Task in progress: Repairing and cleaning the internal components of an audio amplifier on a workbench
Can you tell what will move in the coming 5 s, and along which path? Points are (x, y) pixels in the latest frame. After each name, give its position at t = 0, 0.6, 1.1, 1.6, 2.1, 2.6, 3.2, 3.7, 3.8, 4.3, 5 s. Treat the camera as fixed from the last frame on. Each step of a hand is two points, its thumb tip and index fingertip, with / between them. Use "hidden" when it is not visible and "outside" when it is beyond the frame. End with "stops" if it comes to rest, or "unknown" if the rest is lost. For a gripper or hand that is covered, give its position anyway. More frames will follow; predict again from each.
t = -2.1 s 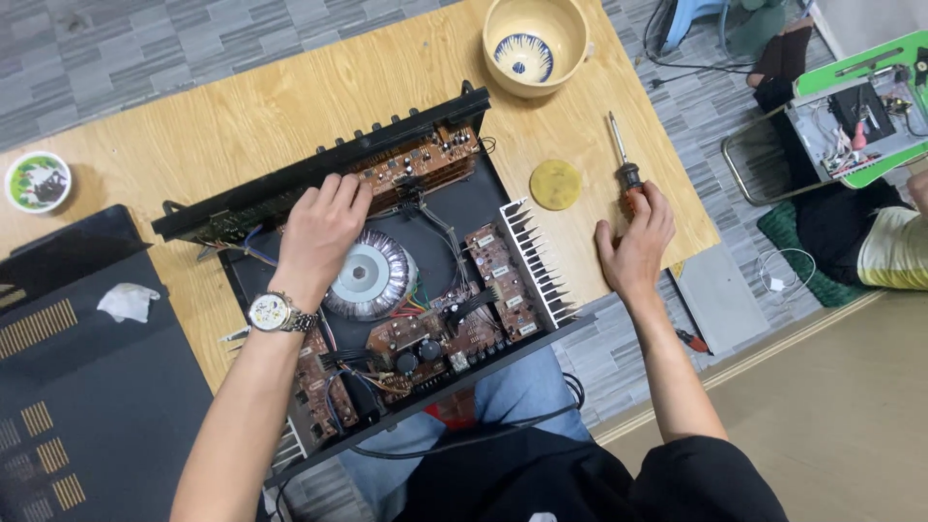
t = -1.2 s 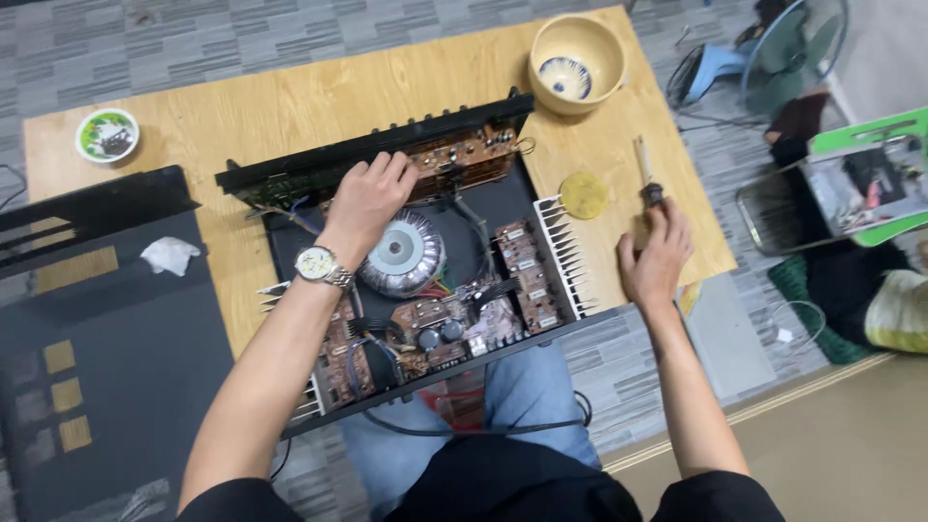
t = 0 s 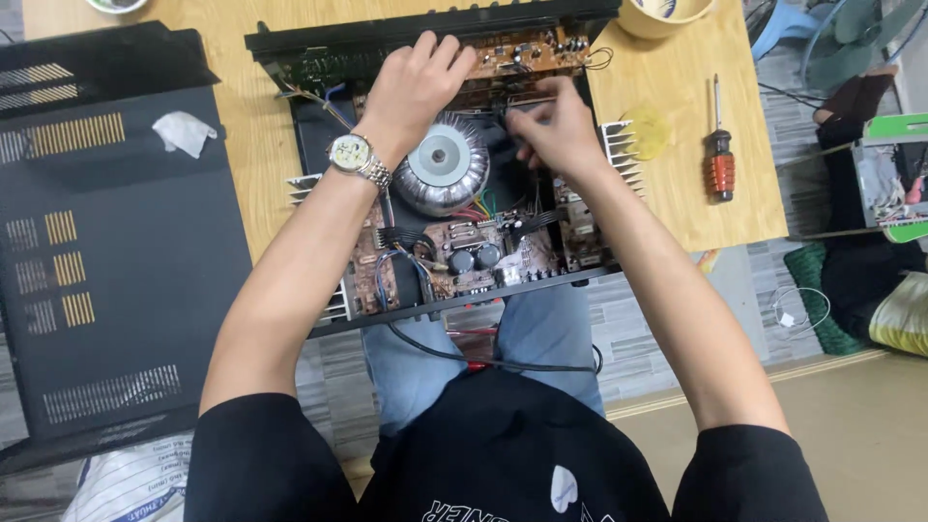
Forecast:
left hand: (422, 80)/(461, 58) (416, 86)/(458, 61) (423, 84)/(457, 63) (435, 71)/(456, 62) (441, 72)/(458, 64) (427, 75)/(458, 66) (422, 75)/(463, 56) (429, 73)/(461, 63) (445, 71)/(462, 66) (500, 74)/(506, 76) (500, 61)/(508, 68)
right hand: (507, 115)/(532, 90) (498, 85)/(512, 96) (509, 84)/(507, 94) (508, 83)/(505, 92) (503, 94)/(512, 88) (513, 86)/(514, 87) (515, 86)/(515, 91) (521, 81)/(520, 84) stops

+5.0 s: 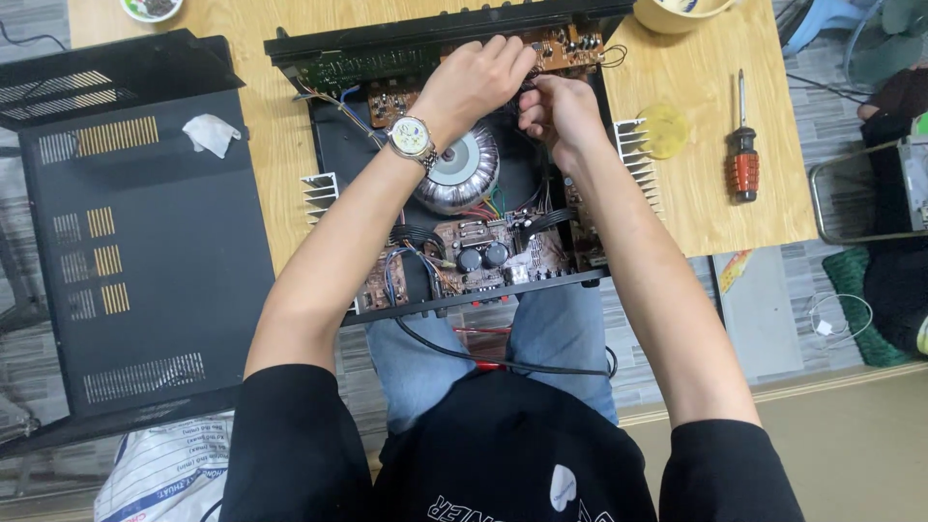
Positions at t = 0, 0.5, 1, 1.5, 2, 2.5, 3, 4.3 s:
right hand: (536, 83)/(529, 90) (541, 81)/(532, 82) (542, 83)/(534, 81) (541, 80)/(537, 81) (540, 81)/(544, 88) (541, 78)/(537, 81) (537, 77)/(554, 93) (543, 74)/(535, 82)

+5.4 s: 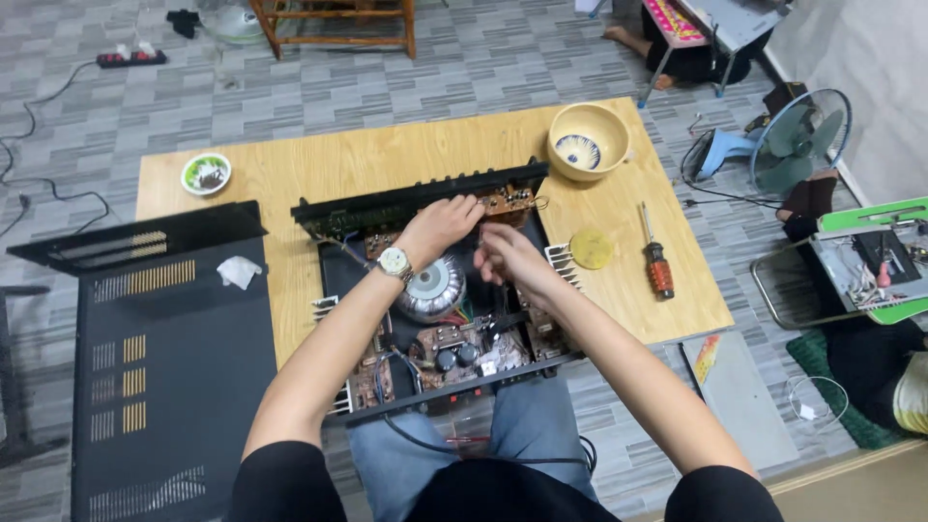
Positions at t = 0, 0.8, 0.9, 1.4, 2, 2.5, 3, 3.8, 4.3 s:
left hand: (468, 217)/(475, 211) (479, 251)/(458, 231) (482, 248)/(463, 230) (485, 246)/(462, 226) (473, 230)/(469, 221) (480, 220)/(485, 230) (467, 220)/(481, 225) (467, 223)/(478, 223) (465, 224)/(471, 223)
right hand: (485, 234)/(482, 228) (501, 223)/(499, 218) (494, 222)/(498, 217) (488, 222)/(504, 214) (493, 211)/(503, 207) (488, 209)/(491, 213) (493, 198)/(492, 216) (502, 194)/(494, 215) (507, 188)/(495, 212)

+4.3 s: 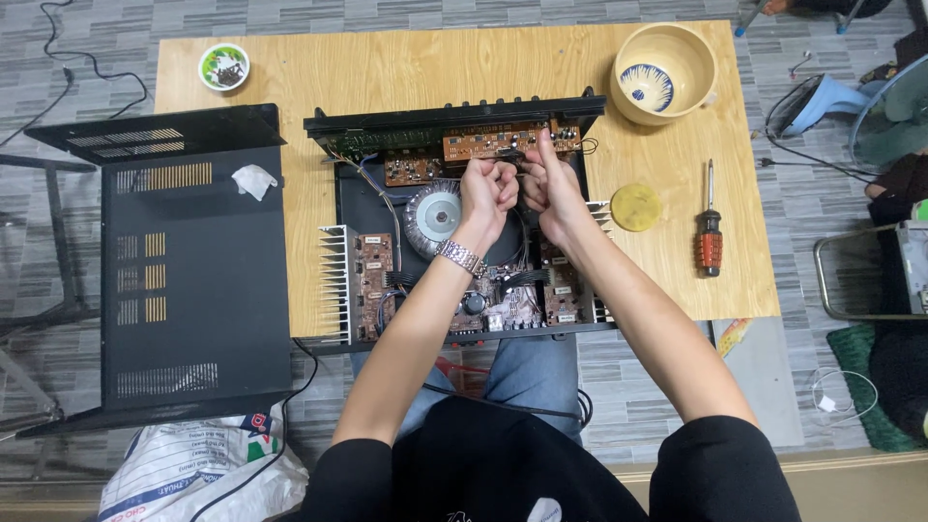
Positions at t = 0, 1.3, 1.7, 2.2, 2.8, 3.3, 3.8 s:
right hand: (545, 130)/(528, 156) (531, 152)/(527, 162) (517, 156)/(526, 174) stops

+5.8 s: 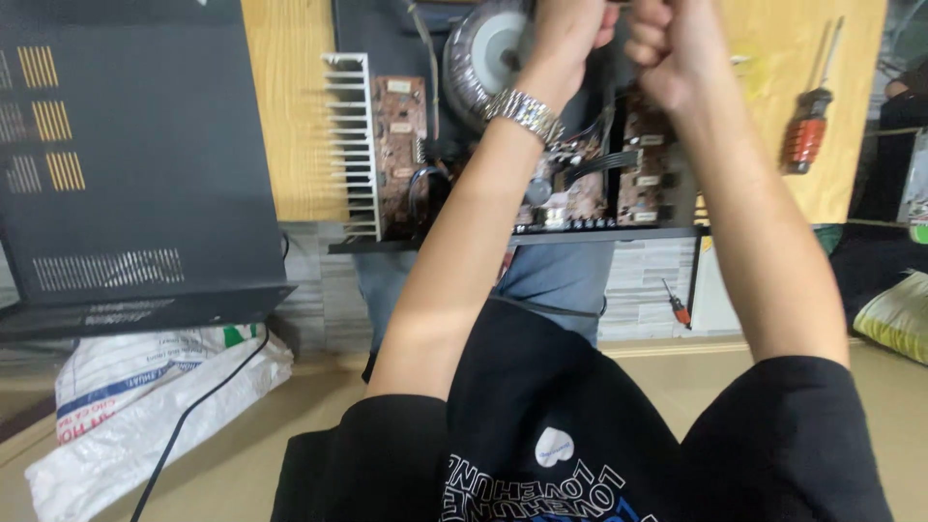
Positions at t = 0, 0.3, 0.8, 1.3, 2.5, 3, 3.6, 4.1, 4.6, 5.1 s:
dark cable with white plug: (621, 9) outside outside outside outside (599, 5) outside outside (617, 1) outside
left hand: outside outside outside (590, 3)/outside outside outside outside outside (610, 12)/outside outside
right hand: outside/(676, 4) outside outside outside (623, 10)/outside (625, 36)/(604, 5) (634, 17)/(634, 14) (628, 10)/outside (629, 4)/outside (786, 57)/(815, 32)

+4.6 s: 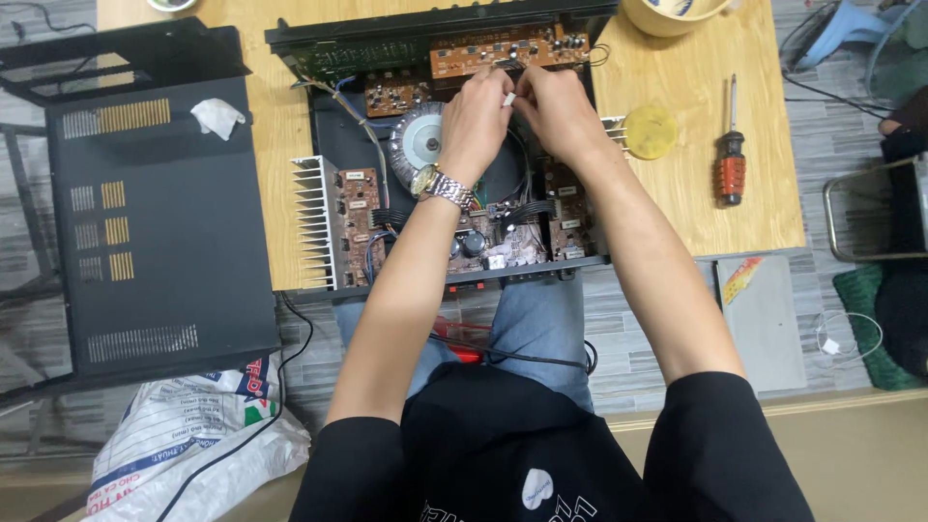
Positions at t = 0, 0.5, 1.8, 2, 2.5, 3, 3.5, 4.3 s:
round yellow sponge: (650, 132) (650, 132) (680, 78) (598, 86) (572, 81) (571, 73) (530, 77) (577, 78)
dark cable with white plug: (509, 100) (509, 90) (521, 79) (525, 83) (525, 91) (524, 74) (516, 82) (517, 84)
left hand: (506, 108)/(507, 93) (509, 93)/(513, 81) (515, 96)/(524, 82) (518, 95)/(528, 86) (514, 108)/(526, 99) (509, 100)/(524, 78) stops
right hand: (520, 101)/(523, 95) (659, 118)/(678, 97) (695, 68)/(694, 54) (632, 48)/(609, 48) (579, 70)/(579, 55) (588, 60)/(593, 51) (539, 96)/(530, 83) (575, 56)/(583, 65)

